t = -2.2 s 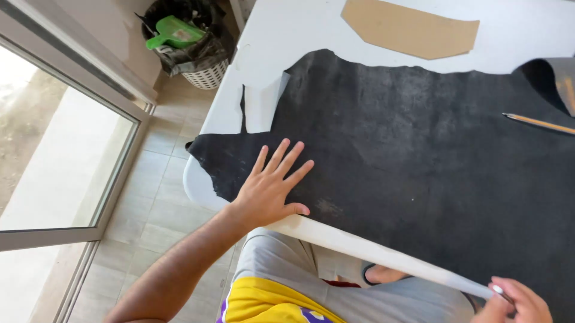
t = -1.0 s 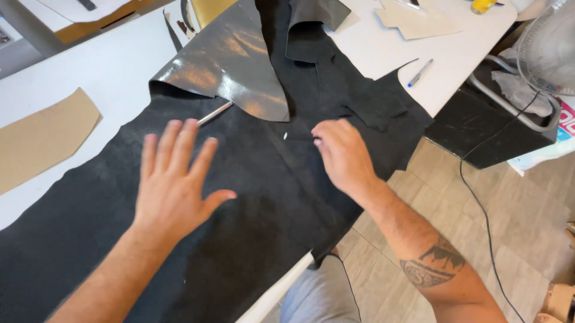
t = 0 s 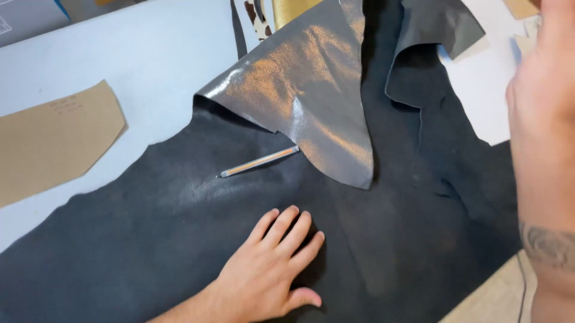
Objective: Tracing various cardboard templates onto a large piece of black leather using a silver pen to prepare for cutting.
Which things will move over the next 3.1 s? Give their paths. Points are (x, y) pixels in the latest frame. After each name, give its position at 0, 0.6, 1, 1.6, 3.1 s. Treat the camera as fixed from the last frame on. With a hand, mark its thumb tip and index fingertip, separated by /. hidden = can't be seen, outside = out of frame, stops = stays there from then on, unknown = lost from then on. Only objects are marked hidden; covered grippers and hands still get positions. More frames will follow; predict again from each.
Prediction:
black pen: hidden outside (447, 87) outside outside
large angular cream cardboard template: hidden hidden hidden outside (97, 302)
left hand: (327, 306)/(320, 236) (149, 305)/(138, 238) (281, 260)/(285, 198) (342, 155)/(342, 135) outside
right hand: outside outside (438, 90)/(417, 87) outside outside

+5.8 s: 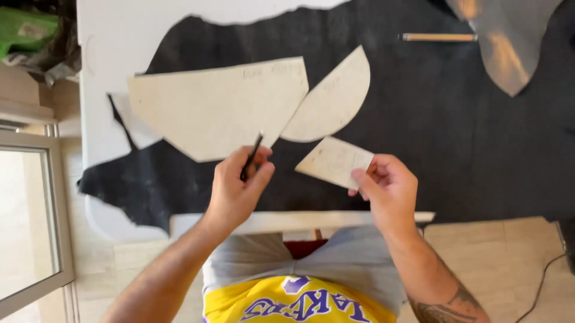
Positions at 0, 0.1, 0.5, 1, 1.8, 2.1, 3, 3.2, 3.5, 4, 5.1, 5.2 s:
black pen: (252, 156) (236, 197) (292, 282) (425, 228) (373, 151) (363, 165) (366, 180) (450, 183) (444, 129) (335, 65) (464, 125) (390, 151)
semicircular cream cardboard template: (334, 102) (334, 102) (334, 102) (334, 102) (334, 102) (334, 102) (334, 102) (334, 102) (334, 102) (319, 120) (398, 86) (344, 120)
large angular cream cardboard template: (220, 106) (220, 106) (220, 106) (220, 106) (220, 106) (220, 106) (220, 106) (220, 106) (220, 106) (215, 122) (11, 112) (34, 104)
small four-sided cream cardboard template: (336, 162) (336, 193) (338, 182) (338, 182) (332, 173) (331, 175) (334, 184) (388, 158) (474, 134) stops
left hand: (268, 165)/(267, 158) (254, 190)/(259, 182) (284, 291)/(283, 286) (268, 214)/(257, 184) (246, 152)/(220, 121) (247, 147)/(219, 114) (262, 170)/(243, 112) (262, 168)/(241, 110) (248, 151)/(210, 98) (205, 163)/(182, 91) outside outside
right hand: (355, 171)/(362, 166) (356, 186)/(363, 183) (298, 301)/(296, 272) (381, 224)/(382, 219) (329, 192)/(352, 173) (321, 205)/(346, 190) (338, 202)/(343, 201) (409, 167)/(408, 191) (386, 139)/(394, 134) (333, 135)/(336, 102) (415, 120)/(449, 123) (352, 140)/(380, 151)

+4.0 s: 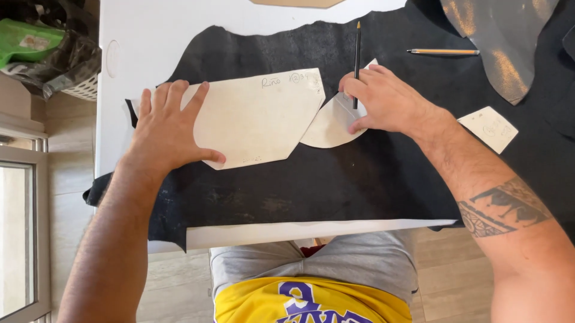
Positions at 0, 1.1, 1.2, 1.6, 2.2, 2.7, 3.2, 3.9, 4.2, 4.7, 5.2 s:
black pen: (357, 66) (484, 121) (416, 145) (405, 168) (534, 131) (389, 79) (381, 83) (380, 79) (377, 79) stops
semicircular cream cardboard template: (338, 118) (419, 85) (368, 117) (301, 118) (301, 118) (291, 101) (284, 104) (280, 103) (279, 105) (279, 111) (281, 111)
large angular cream cardboard template: (235, 118) (47, 97) (77, 89) (290, 56) (460, 82) (399, 83) stops
left hand: (227, 159)/(206, 86) outside (16, 99)/outside (232, 43)/(222, 39) (285, 136)/(291, 77) (237, 123)/(248, 96) (210, 112)/(236, 95) (213, 106)/(230, 98) (210, 109)/(233, 100) (212, 115)/(236, 99) (212, 118)/(236, 102)
right hand: (352, 133)/(356, 101) (435, 118)/(470, 120) (377, 135)/(405, 145) (370, 167)/(382, 184) (526, 108)/(529, 120) (358, 94)/(368, 106) (351, 96)/(366, 109) (353, 91)/(368, 98) (352, 93)/(366, 99) (347, 95)/(361, 102) (348, 96)/(362, 104)

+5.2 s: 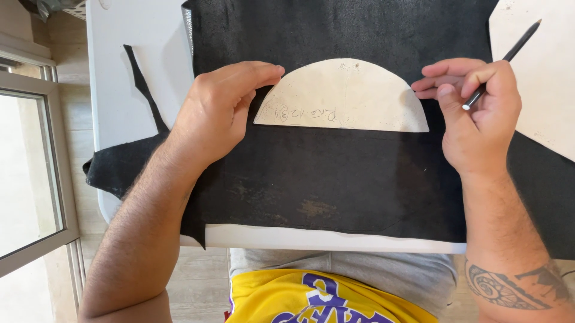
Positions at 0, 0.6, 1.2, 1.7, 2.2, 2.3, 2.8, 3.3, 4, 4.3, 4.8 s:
black pen: (503, 63) (504, 65) (503, 67) (503, 69) (504, 68) (504, 69) (506, 68) outside (512, 145) (526, 138) (504, 188)
left hand: (240, 92)/(277, 72) (242, 93)/(279, 75) (251, 99)/(282, 76) (248, 98)/(280, 76) (246, 98)/(280, 78) (244, 99)/(279, 79) (242, 100)/(280, 82) (304, 80)/(324, 79) (371, 131)/(391, 132) (373, 137)/(395, 135) (293, 73)/(320, 85)
right hand: (447, 80)/(469, 97) (450, 81)/(465, 99) (447, 84)/(466, 102) (447, 83)/(467, 102) (447, 84)/(468, 102) (447, 85)/(468, 102) (449, 84)/(469, 102) outside (509, 131)/(494, 145) (528, 127)/(505, 138) (550, 182)/(523, 182)

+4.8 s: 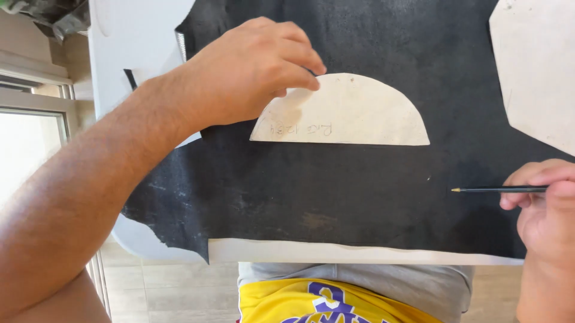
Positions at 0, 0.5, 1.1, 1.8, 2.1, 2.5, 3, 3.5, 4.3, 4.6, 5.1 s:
black pen: (512, 189) (428, 145) (427, 144) (416, 148) (357, 147) (365, 146) (321, 144) (294, 146) (293, 146) (292, 149) (443, 109)
left hand: (284, 81)/(312, 92) (278, 128)/(295, 125) (279, 131)/(331, 126) (271, 135)/(330, 128) (285, 128)/(329, 130) (283, 120)/(278, 121) (263, 127)/(266, 133) (252, 129)/(271, 134) (252, 129)/(268, 136) (255, 131)/(267, 139) (271, 132)/(280, 129)
right hand: (561, 183)/(533, 182) (414, 142)/(413, 143) (412, 139)/(414, 140) (399, 144)/(404, 144) (343, 149)/(346, 146) (349, 146)/(352, 144) (308, 147)/(310, 143) (286, 149)/(287, 145) (286, 144)/(286, 144) (287, 145)/(286, 146) (426, 117)/(432, 108)

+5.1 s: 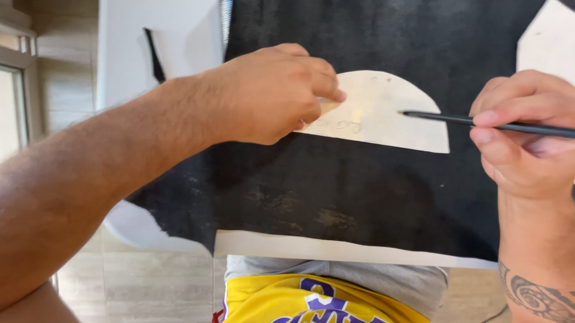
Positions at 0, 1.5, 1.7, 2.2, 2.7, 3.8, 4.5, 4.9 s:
black pen: (490, 123) (525, 151) (523, 154) (527, 153) (527, 154) (529, 179) (523, 175) (523, 175)
left hand: (297, 125)/(306, 122) (378, 147)/(383, 144) (370, 149)/(377, 146) (381, 146)/(381, 145) (390, 143)/(380, 143) (386, 139)/(382, 145) (389, 140)/(378, 146) (386, 140)/(376, 145)
right hand: (472, 128)/(478, 120) (509, 141)/(502, 147) (508, 143)/(499, 148) (510, 141)/(499, 149) (505, 141)/(496, 147) (461, 155)/(470, 162) (458, 152)/(466, 157) (457, 152)/(465, 157)

